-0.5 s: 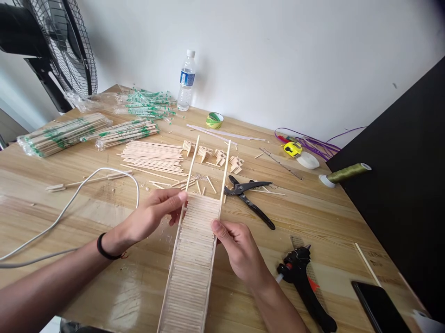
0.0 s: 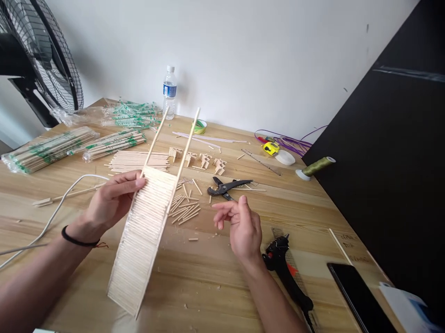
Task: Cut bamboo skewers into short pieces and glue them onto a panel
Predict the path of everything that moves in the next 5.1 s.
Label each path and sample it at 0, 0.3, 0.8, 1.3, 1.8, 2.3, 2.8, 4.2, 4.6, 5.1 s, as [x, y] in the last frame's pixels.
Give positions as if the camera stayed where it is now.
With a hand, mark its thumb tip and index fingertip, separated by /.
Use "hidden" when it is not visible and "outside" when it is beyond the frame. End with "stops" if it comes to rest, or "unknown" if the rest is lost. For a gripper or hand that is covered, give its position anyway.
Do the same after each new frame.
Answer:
bamboo stick panel with two long rails: [143, 233] [130, 221] [139, 271] [114, 261] [103, 248] [127, 259] stops
short bamboo piece: hidden hidden hidden hidden hidden hidden hidden [219, 144] [169, 229] [168, 236]
left hand: [147, 182]/[140, 194] [135, 175]/[133, 184] [167, 221]/[161, 233] [147, 222]/[129, 228] [146, 230]/[134, 226] [172, 251]/[159, 243] [167, 238]/[162, 243] [154, 207]/[164, 209] [164, 235]/[171, 230] [162, 234]/[160, 245]
right hand: [241, 195]/[211, 209] [243, 193]/[219, 208] [160, 297]/[147, 250] [269, 276]/[256, 279] outside/[404, 253] [256, 221]/[255, 221] [244, 207]/[247, 214] [211, 148]/[214, 147] [169, 228]/[167, 231] [195, 223]/[195, 208]

